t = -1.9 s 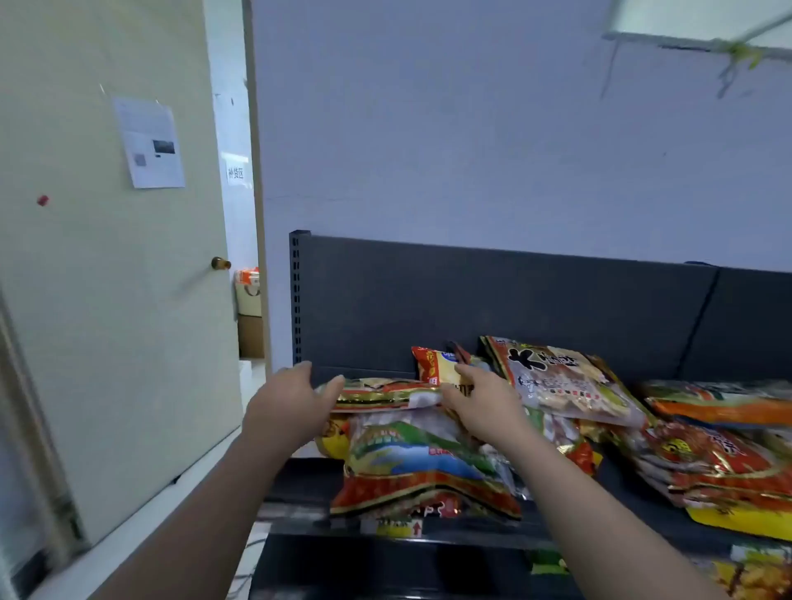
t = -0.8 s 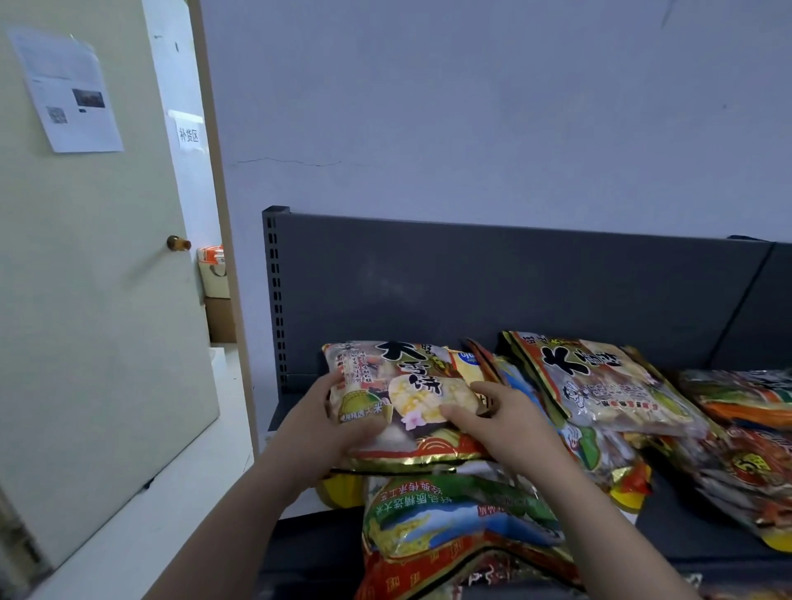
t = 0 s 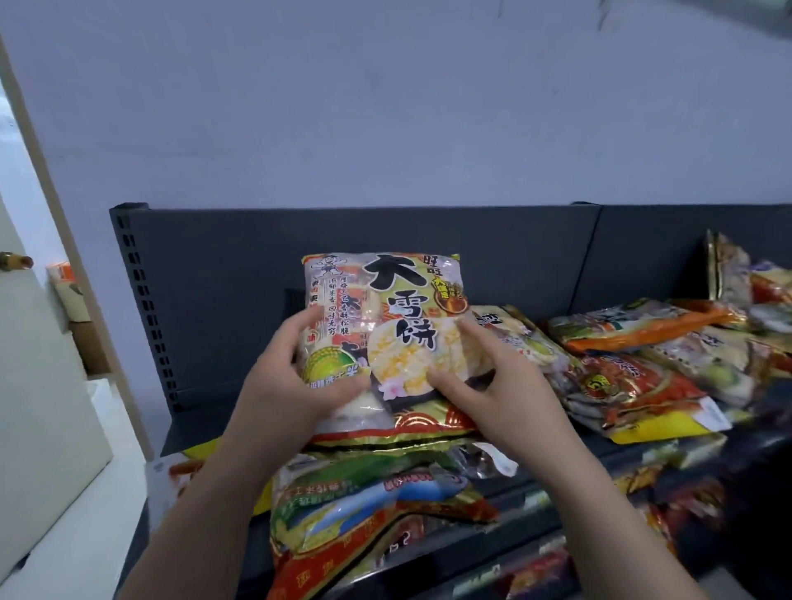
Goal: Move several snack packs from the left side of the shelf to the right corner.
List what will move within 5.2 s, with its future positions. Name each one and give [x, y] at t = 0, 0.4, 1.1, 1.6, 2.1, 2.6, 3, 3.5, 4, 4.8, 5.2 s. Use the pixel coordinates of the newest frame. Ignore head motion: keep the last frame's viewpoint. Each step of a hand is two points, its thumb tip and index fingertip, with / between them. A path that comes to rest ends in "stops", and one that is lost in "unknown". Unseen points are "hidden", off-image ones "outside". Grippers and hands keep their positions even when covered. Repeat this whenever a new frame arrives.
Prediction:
snow rice cracker packs with red and gold trim: [387, 346] [621, 375] outside outside outside outside outside outside outside stops
left hand: [367, 381]/[331, 306] [609, 392]/[565, 316] outside outside outside outside outside outside outside outside outside
right hand: [429, 369]/[457, 307] [674, 400]/[702, 345] outside outside outside outside outside outside outside outside outside

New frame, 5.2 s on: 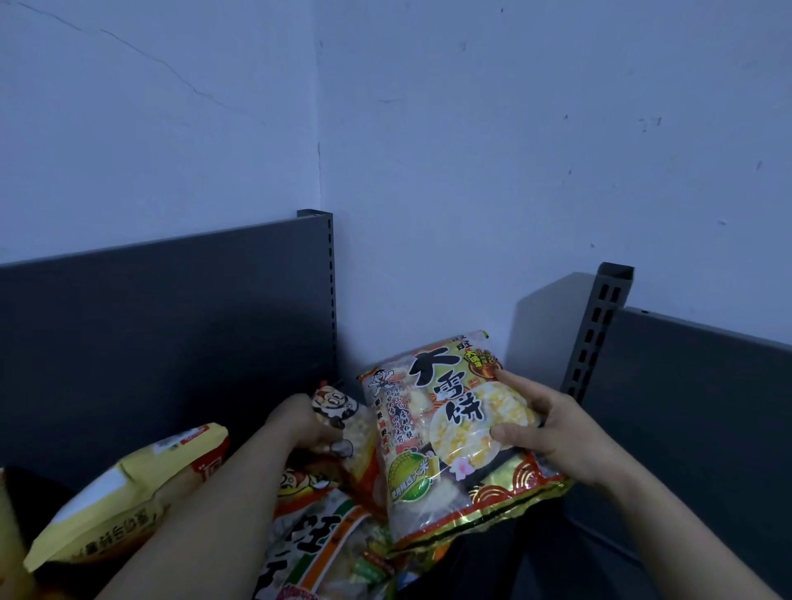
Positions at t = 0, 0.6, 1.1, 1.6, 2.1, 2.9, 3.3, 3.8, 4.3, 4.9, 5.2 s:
snow rice cracker packs with red and gold trim: [455, 435] [422, 419] [374, 432] [353, 457] [388, 533] stops
red mini bun pack with white cartoon face: [350, 439] [249, 384] [180, 495] [170, 526] [79, 535] outside stops
white, orange and green senbei pack: [328, 557] [328, 557] [328, 557] [328, 557] [328, 557] [312, 583] [298, 592] outside outside [366, 400] [349, 409]
left hand: [340, 434]/[318, 428] [189, 308]/[156, 283] [39, 452]/outside [153, 482]/[112, 416] [64, 501]/[18, 474] outside outside outside outside [344, 433]/[314, 368] [308, 443]/[309, 398]
right hand: [493, 434]/[493, 369] [455, 412]/[449, 349] [402, 412]/[392, 368] [342, 428]/[340, 415] [180, 512]/[196, 442] [386, 575]/[396, 511] [382, 575]/[371, 567] outside outside [440, 396]/[432, 383] [405, 437]/[392, 407]

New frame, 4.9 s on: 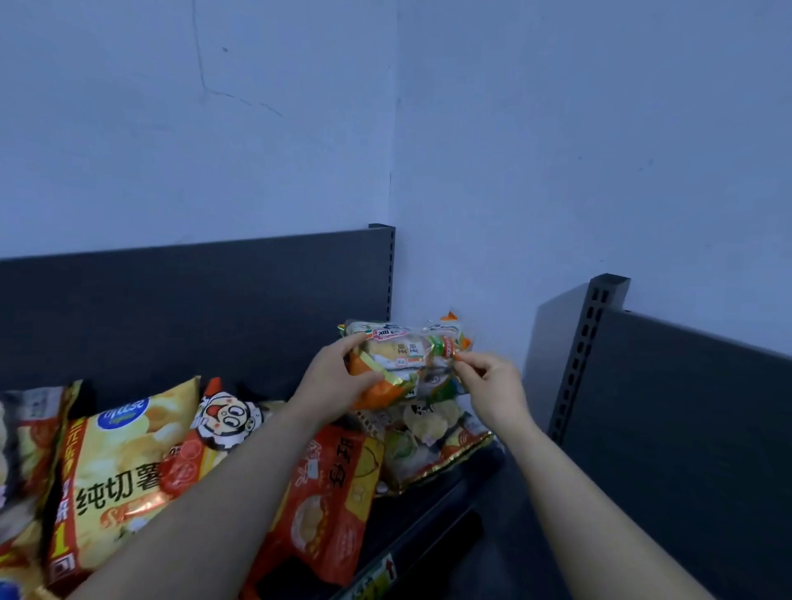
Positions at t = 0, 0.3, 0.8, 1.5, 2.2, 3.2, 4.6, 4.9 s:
red mini bun pack with white cartoon face: [297, 476] [297, 476] [297, 484] [269, 391] [266, 410] [264, 429] [351, 502] [341, 519]
red mini bun pack with yellow cartoon face: [282, 448] [282, 448] [282, 448] [282, 448] [282, 448] [321, 512] [414, 502] [409, 512]
white, orange and green senbei pack: [402, 361] [390, 376] [394, 385] stops
left hand: [382, 372]/[367, 329] [357, 390]/[362, 360] [301, 464]/[288, 387] [231, 353]/[218, 373] [237, 401]/[232, 409] [226, 433]/[225, 433] [364, 545]/[340, 499] [352, 541]/[341, 514]
right hand: [456, 363]/[453, 354] [432, 403]/[424, 381] [359, 445]/[377, 412] [348, 391]/[362, 370] [280, 407]/[299, 375] [360, 487]/[372, 495] [360, 532]/[436, 487] [347, 545]/[431, 487]

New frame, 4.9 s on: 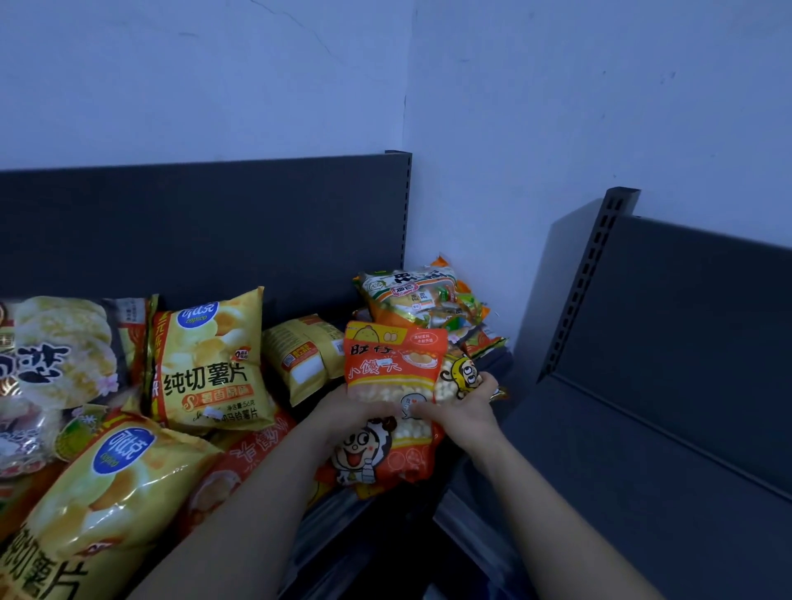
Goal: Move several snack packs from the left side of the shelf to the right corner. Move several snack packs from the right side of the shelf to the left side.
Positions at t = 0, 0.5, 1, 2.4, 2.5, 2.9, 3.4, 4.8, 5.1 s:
red mini bun pack with white cartoon face: [390, 400] [354, 402] [125, 486] hidden hidden hidden hidden hidden hidden
red mini bun pack with yellow cartoon face: [450, 387] [439, 378] [246, 409] hidden hidden hidden hidden hidden hidden
left hand: [408, 406]/[391, 394] [370, 419]/[332, 380] [98, 563]/[10, 515] unknown
right hand: [406, 408]/[466, 370] [385, 417]/[462, 341] [150, 524]/[258, 343] unknown

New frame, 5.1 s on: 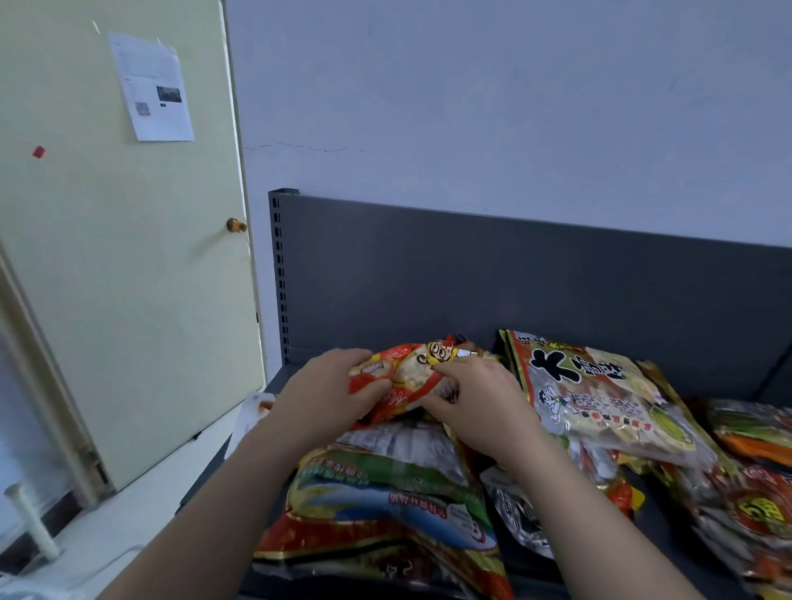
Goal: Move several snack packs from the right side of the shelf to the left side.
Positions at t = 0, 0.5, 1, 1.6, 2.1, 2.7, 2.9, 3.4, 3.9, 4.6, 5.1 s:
red mini bun pack with white cartoon face: [369, 375] [340, 408] [340, 408] [340, 408] [340, 408] hidden hidden hidden hidden hidden hidden
red mini bun pack with yellow cartoon face: [417, 375] [420, 393] [420, 393] [420, 393] [420, 393] hidden hidden hidden hidden hidden hidden
green, blue and red rice cracker packs: [386, 497] [393, 494] [399, 515] outside outside outside hidden outside outside outside outside
left hand: [391, 374]/[377, 346] [370, 529]/[346, 454] [353, 562]/[351, 471] outside/[340, 556] outside outside outside outside outside outside outside
right hand: [422, 391]/[430, 371] [442, 518]/[452, 464] [449, 565]/[465, 493] outside outside unknown

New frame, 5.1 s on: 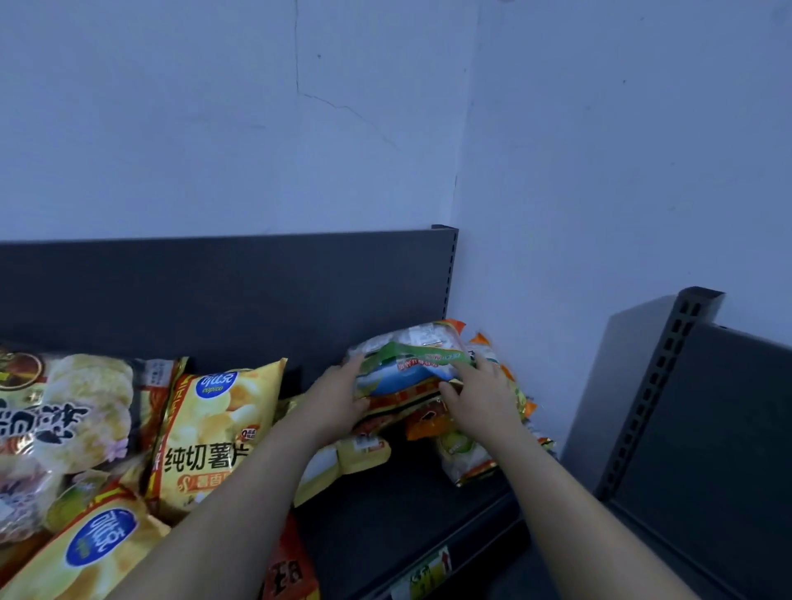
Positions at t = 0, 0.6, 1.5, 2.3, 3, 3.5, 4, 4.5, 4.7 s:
green, blue and red rice cracker packs: [408, 369] [394, 377] [394, 377] [394, 377] [394, 377] [394, 377] [394, 377] hidden hidden
yellow potato chip bag: [217, 435] [226, 433] [311, 465] [344, 553] [371, 576] outside outside hidden hidden
yellow potato chip bag: [340, 458] [340, 458] [416, 498] [439, 565] outside outside outside hidden hidden
left hand: [369, 397]/[360, 348] [285, 479]/[224, 385] [332, 472]/[293, 401] [367, 543]/[307, 490] [354, 585]/[369, 579] outside unknown
right hand: [443, 381]/[452, 366] [372, 462]/[397, 440] [473, 456]/[457, 454] [416, 556]/[451, 542] outside/[440, 508] outside/[403, 550] unknown

